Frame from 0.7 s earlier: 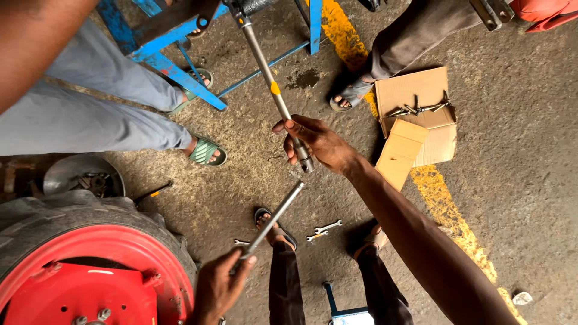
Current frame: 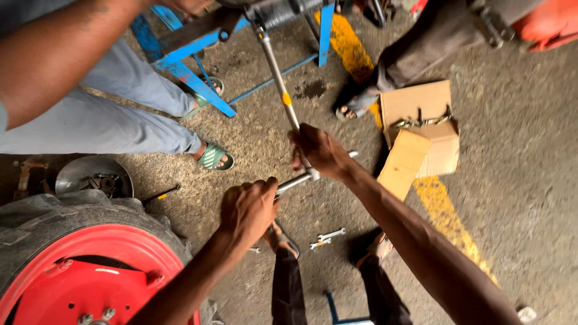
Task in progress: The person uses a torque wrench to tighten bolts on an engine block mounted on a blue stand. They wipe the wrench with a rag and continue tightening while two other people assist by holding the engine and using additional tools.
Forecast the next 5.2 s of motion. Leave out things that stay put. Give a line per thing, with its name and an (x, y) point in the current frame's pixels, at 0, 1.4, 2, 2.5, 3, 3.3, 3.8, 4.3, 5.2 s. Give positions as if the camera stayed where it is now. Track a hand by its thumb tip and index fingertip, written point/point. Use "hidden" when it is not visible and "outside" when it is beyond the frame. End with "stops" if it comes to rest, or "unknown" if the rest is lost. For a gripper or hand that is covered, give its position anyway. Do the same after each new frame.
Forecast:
long steel socket wrench with yellow band: (286, 98) (308, 94) (299, 101) (302, 99) (295, 104) (294, 105) (294, 102) (295, 103) (288, 102)
plain steel handle bar: (303, 179) (382, 135) hidden hidden (289, 180) (290, 181) (293, 179) (287, 183) (286, 182)
grey-white rag: hidden (323, 161) (316, 166) (313, 150) (308, 148) (307, 154) (303, 157) (299, 152) (295, 142)
left hand: (272, 197)/(265, 190) (329, 119)/(333, 137) (318, 123)/(324, 137) (319, 113)/(311, 127) (312, 107)/(315, 112) (316, 118)/(307, 121) (319, 123)/(313, 133) (310, 118)/(317, 110) (299, 98)/(296, 102)
right hand: (288, 136)/(287, 148) (330, 183)/(327, 166) (325, 178)/(331, 164) (330, 163)/(331, 159) (341, 159)/(324, 162) (323, 162)/(322, 157) (340, 160)/(322, 163) (336, 157)/(323, 168) (320, 165)/(318, 165)

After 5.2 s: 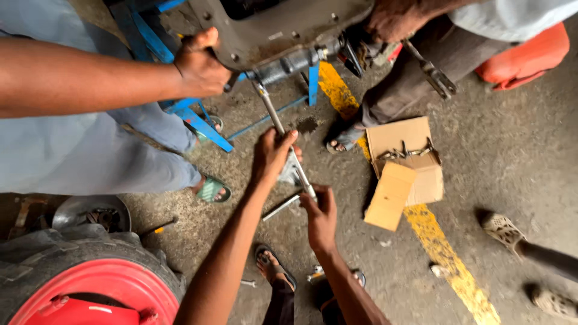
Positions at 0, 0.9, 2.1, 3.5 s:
long steel socket wrench with yellow band: (283, 135) (288, 138) (342, 263) (435, 269)
plain steel handle bar: (283, 206) (284, 206) (305, 194) (305, 194)
grey-white rag: (290, 170) (264, 114) (314, 240) (366, 299)
left hand: (292, 132)/(290, 135) (252, 83)/(257, 84) (312, 201)/(316, 206) (377, 279)/(368, 269)
right hand: (312, 190)/(310, 190) (300, 188)/(306, 186) (344, 291)/(346, 286) (433, 273)/(430, 273)

